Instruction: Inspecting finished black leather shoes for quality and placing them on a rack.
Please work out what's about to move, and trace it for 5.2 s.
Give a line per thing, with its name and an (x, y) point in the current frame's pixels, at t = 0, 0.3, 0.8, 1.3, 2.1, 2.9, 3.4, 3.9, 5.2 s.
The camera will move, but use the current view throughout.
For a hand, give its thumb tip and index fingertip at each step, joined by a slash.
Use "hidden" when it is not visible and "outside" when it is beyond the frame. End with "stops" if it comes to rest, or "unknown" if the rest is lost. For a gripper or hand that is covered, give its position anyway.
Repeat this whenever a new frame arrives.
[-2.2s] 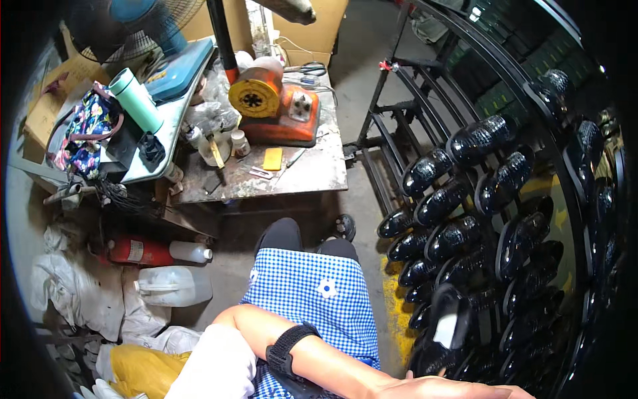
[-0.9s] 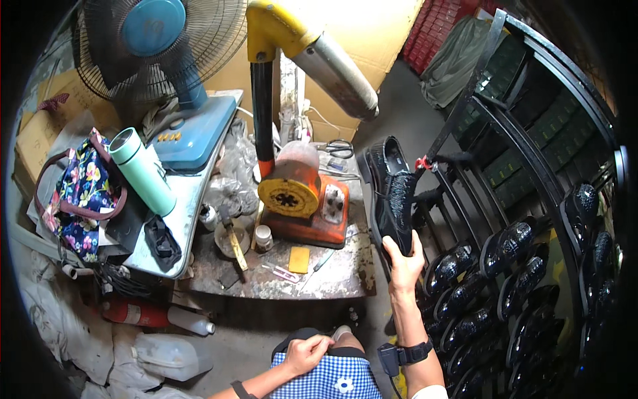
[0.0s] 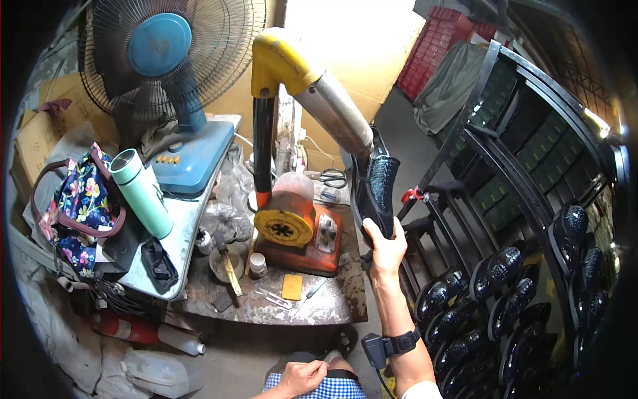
glossy black leather shoe: (375, 190) (370, 201) (357, 330) (356, 334) (365, 197) (372, 183) (370, 362) outside outside
left hand: (326, 366)/(326, 366) (324, 365)/(324, 366) (299, 332)/(312, 332) (300, 316)/(324, 316) (314, 192)/(337, 191) (309, 187)/(335, 185) (362, 343)/(379, 333) (395, 379)/(401, 392) outside
right hand: (366, 222)/(389, 216) (371, 240)/(382, 231) (387, 385)/(407, 342) (429, 362)/(435, 336) (338, 396)/(353, 376) (340, 395)/(353, 375) (429, 378)/(433, 351) outside outside

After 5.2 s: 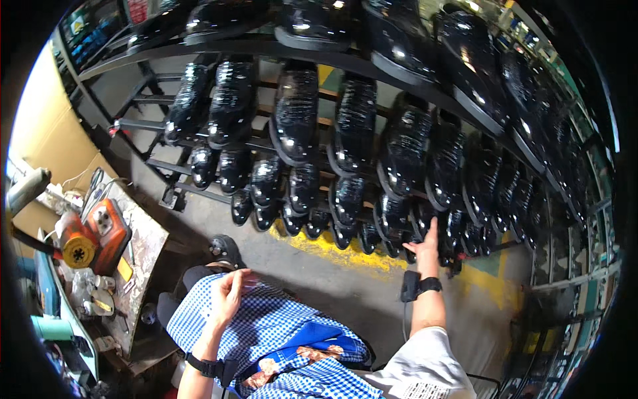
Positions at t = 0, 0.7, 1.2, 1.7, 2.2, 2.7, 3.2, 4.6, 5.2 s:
glossy black leather shoe: (423, 218) (413, 261) (273, 216) (205, 196) (137, 180) (125, 182) (103, 177) (206, 278) (380, 256)
right hand: (434, 219)/(428, 232) (408, 251)/(405, 243) (287, 228)/(283, 221) (254, 203)/(246, 200) (168, 185)/(165, 189) (145, 189)/(149, 169) (120, 170)/(121, 162) (261, 251)/(244, 218) (425, 279)/(421, 256)

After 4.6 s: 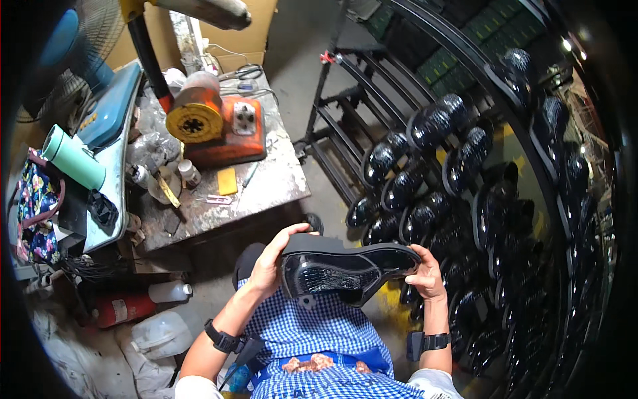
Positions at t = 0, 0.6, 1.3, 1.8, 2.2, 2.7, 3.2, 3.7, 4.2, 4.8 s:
glossy black leather shoe: (346, 270) (447, 331) (465, 324) stops
glossy black leather shoe: hidden (481, 342) (481, 342) (475, 349) (441, 359) (407, 286) (331, 220) (270, 105) (265, 59) (266, 54)
left hand: (285, 232)/(307, 224) (381, 287)/(386, 267) (348, 279)/(357, 272) (347, 282)/(356, 274) (360, 282)/(366, 278) (344, 255)/(357, 255) (250, 202)/(289, 204) (204, 125)/(240, 119) (206, 83)/(235, 72) (212, 74)/(240, 66)
right hand: (408, 282)/(411, 247) (452, 363)/(458, 347) (470, 343)/(452, 344) (463, 361)/(462, 357) (440, 386)/(443, 376) (435, 297)/(428, 286) (400, 228)/(387, 222) (373, 223)/(365, 223) (367, 227)/(363, 225) (360, 232)/(357, 229)

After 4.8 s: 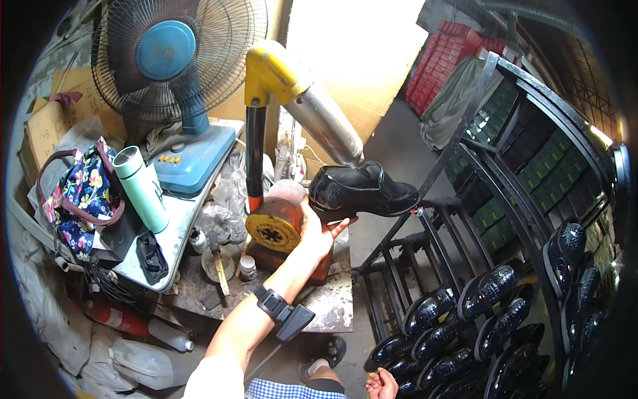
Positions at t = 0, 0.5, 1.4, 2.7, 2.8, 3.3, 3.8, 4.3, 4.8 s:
glossy black leather shoe: (361, 193) (346, 196) outside outside outside outside outside hidden hidden
left hand: (306, 192)/(334, 194) (299, 204)/(308, 201) (355, 370)/(369, 371) outside/(361, 398) outside outside outside outside (319, 361)/(342, 364)
right hand: (383, 371)/(380, 368) (379, 373)/(377, 370) outside unknown

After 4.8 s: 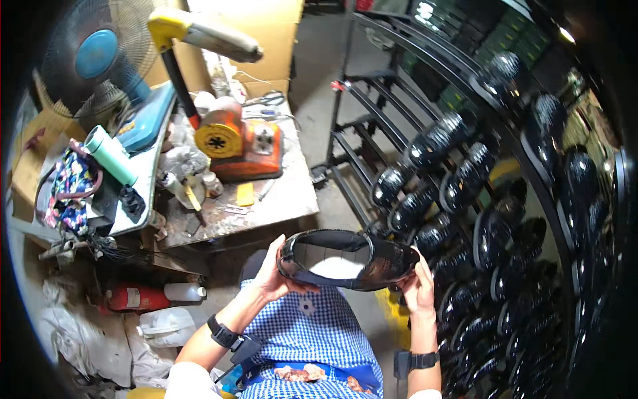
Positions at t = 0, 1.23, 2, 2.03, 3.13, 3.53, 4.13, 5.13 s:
glossy black leather shoe: (347, 260) (281, 87) (276, 90) (276, 91) (284, 87) (305, 183) (353, 308) (474, 397)
left hand: (277, 234)/(310, 241) (235, 102)/(264, 97) (230, 105)/(258, 99) (232, 108)/(259, 101) (241, 115)/(267, 106) (242, 175)/(274, 183) (315, 268)/(334, 282) (361, 281)/(362, 280)
right hand: (419, 265)/(412, 250) (320, 298)/(332, 273) (320, 296)/(331, 272) (320, 296)/(331, 272) (320, 298)/(331, 273) (381, 257)/(387, 243) (418, 314)/(426, 288) outside

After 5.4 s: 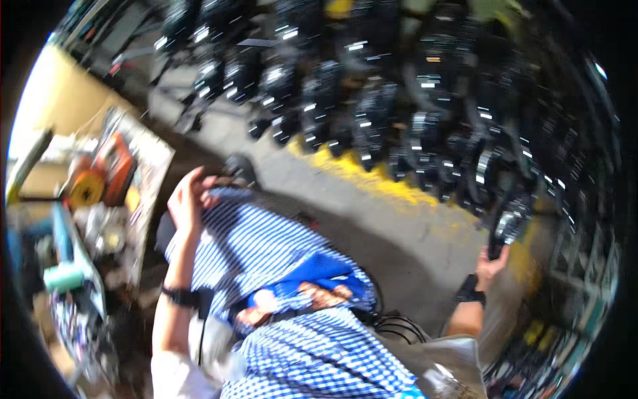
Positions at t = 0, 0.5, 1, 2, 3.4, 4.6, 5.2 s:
glossy black leather shoe: (509, 219) (512, 182) (513, 184) (513, 184) hidden hidden hidden
glossy black leather shoe: (531, 195) (530, 191) (530, 189) (517, 248) (152, 105) (106, 105) (107, 106)
left hand: (187, 178)/(199, 171) (166, 198)/(176, 191) (175, 198)/(184, 191) (180, 195)/(189, 187) (175, 209)/(176, 203) stops
right hand: (506, 246)/(502, 241) (514, 198)/(516, 196) (526, 201)/(520, 203) (505, 282)/(503, 274) (157, 91)/(161, 84) (113, 90)/(115, 91) (114, 94)/(116, 100)

